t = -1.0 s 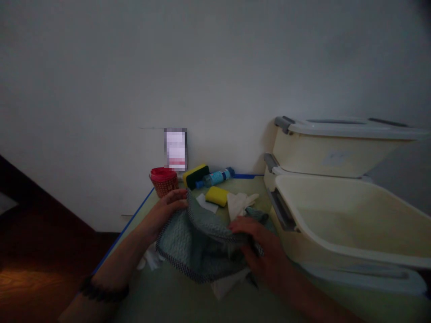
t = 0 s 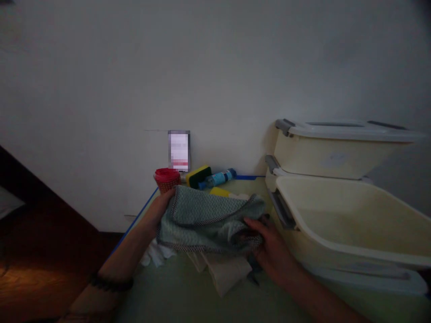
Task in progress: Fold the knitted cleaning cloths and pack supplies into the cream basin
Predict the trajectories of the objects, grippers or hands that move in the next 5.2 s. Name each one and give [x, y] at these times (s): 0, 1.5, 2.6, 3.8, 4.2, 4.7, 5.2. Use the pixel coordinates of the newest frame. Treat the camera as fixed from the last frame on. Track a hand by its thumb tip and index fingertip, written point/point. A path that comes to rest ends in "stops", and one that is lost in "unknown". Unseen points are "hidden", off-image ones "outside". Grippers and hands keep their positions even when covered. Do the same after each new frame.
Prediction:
green knitted cleaning cloth: [210, 221] [191, 193] [224, 205] [187, 188] [245, 193] [245, 193] [251, 181]
left hand: [180, 191]/[185, 191] [186, 156]/[181, 156] unknown
right hand: [246, 219]/[244, 216] [245, 191]/[228, 153] [260, 156]/[251, 157] [202, 229]/[208, 157] [263, 130]/[259, 152] unknown

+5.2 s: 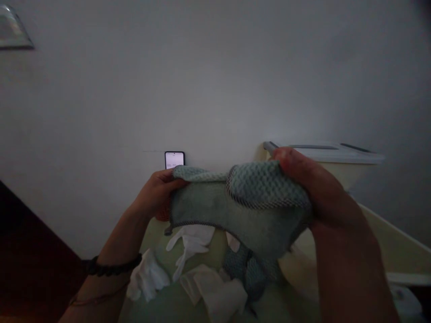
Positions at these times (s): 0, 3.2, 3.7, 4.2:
green knitted cleaning cloth: [241, 205] hidden [208, 194] [225, 185]

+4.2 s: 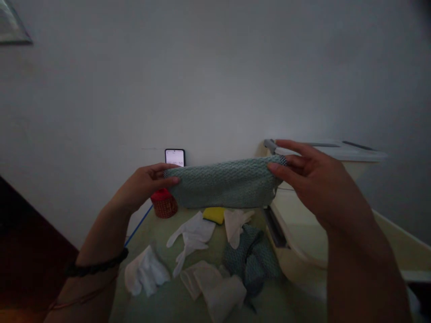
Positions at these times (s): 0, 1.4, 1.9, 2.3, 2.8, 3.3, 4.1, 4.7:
green knitted cleaning cloth: [226, 183] [214, 224] [218, 216] [222, 222] [212, 218] [221, 222] [227, 236] [235, 235]
left hand: [181, 179]/[182, 171] [211, 202]/[206, 194] [198, 197]/[192, 192] [199, 199]/[191, 197] [195, 185]/[192, 179] [195, 187]/[195, 183] [215, 202]/[216, 191] [223, 211]/[214, 188]
right hand: [269, 164]/[274, 142] [235, 193]/[233, 190] [236, 198]/[232, 195] [238, 187]/[244, 192] [243, 176]/[238, 172] [239, 177]/[241, 179] [226, 194]/[224, 197] [235, 188]/[234, 189]

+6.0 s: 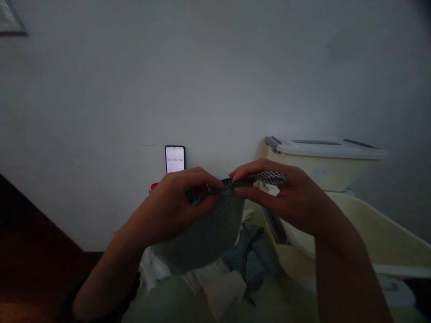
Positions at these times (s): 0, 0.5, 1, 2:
green knitted cleaning cloth: [205, 231] [215, 239] [226, 203] [242, 216]
left hand: [214, 197]/[223, 193] [217, 213]/[212, 216] [182, 197]/[179, 198] [229, 218]/[221, 199]
right hand: [239, 193]/[235, 183] [243, 190]/[244, 189] [267, 190]/[269, 189] [248, 175]/[247, 175]

